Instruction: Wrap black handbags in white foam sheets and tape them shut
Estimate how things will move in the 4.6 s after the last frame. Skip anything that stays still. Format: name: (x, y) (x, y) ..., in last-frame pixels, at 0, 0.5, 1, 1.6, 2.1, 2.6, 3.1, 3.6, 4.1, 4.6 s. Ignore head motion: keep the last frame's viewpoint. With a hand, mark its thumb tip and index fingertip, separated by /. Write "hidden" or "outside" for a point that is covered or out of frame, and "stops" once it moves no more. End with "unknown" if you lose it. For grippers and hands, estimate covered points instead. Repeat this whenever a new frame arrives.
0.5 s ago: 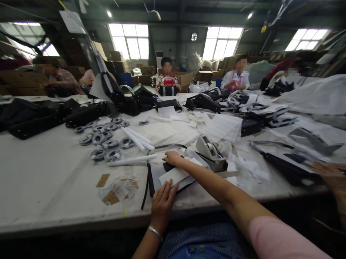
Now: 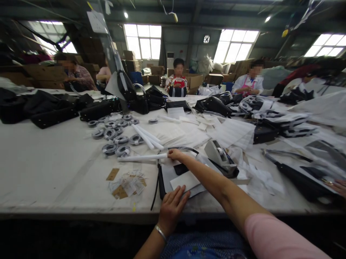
black handbag wrapped in white foam: (183, 178) (185, 180) (190, 177) (190, 177) (191, 177) (190, 179) (191, 181) (193, 176) stops
thin white foam strip: (168, 162) (169, 162) (176, 184) (178, 183) (181, 180) (169, 156) (176, 173) (178, 180) (177, 175) (176, 180)
left hand: (183, 200)/(190, 193) (183, 204)/(190, 194) (183, 204)/(184, 195) (182, 203)/(179, 190) (182, 202)/(180, 187) (181, 201)/(183, 189) (182, 203)/(181, 190) (183, 203)/(184, 190) stops
right hand: (165, 156)/(167, 156) (167, 156)/(167, 156) (184, 193)/(179, 193) (188, 197)/(181, 198) (187, 181)/(183, 181) (166, 142)/(164, 142) (179, 173)/(175, 174) (193, 212)/(186, 213) (181, 175)/(178, 169) (179, 186)/(176, 181)

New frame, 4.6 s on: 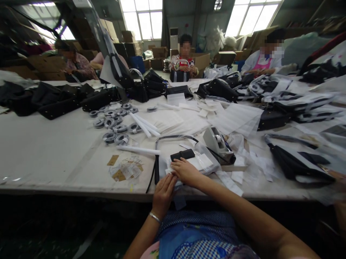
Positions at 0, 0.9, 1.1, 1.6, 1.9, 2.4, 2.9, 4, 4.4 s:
thin white foam strip: (169, 165) (177, 187) (180, 193) (182, 189) (177, 179) (178, 181) (177, 178) (183, 196) (177, 177)
right hand: (172, 171)/(170, 166) (184, 197)/(178, 196) (189, 202)/(182, 202) (188, 189)/(181, 185) (181, 184)/(177, 182) (185, 186)/(179, 183) (192, 201)/(182, 196) (190, 201)/(182, 201) (183, 176)/(177, 177)

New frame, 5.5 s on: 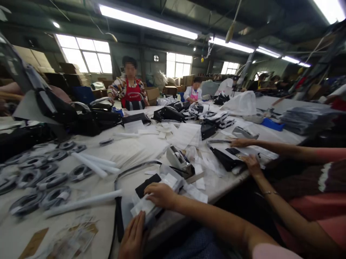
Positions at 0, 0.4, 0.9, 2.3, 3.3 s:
piece of clear tape: hidden (181, 154) (181, 155) (144, 212) (140, 215)
right hand: (146, 198)/(144, 196) (181, 156)/(183, 158) (181, 152)/(183, 157) (149, 217)/(151, 213) (145, 212)/(145, 209)

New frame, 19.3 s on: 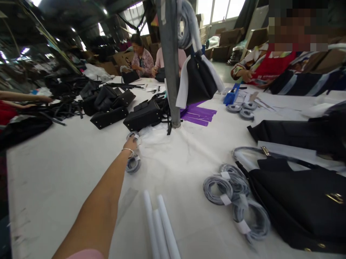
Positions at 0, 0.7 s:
coiled strap in white wrapping: (133, 138) (128, 162)
left hand: (141, 135)/(139, 135) (130, 161)/(128, 158)

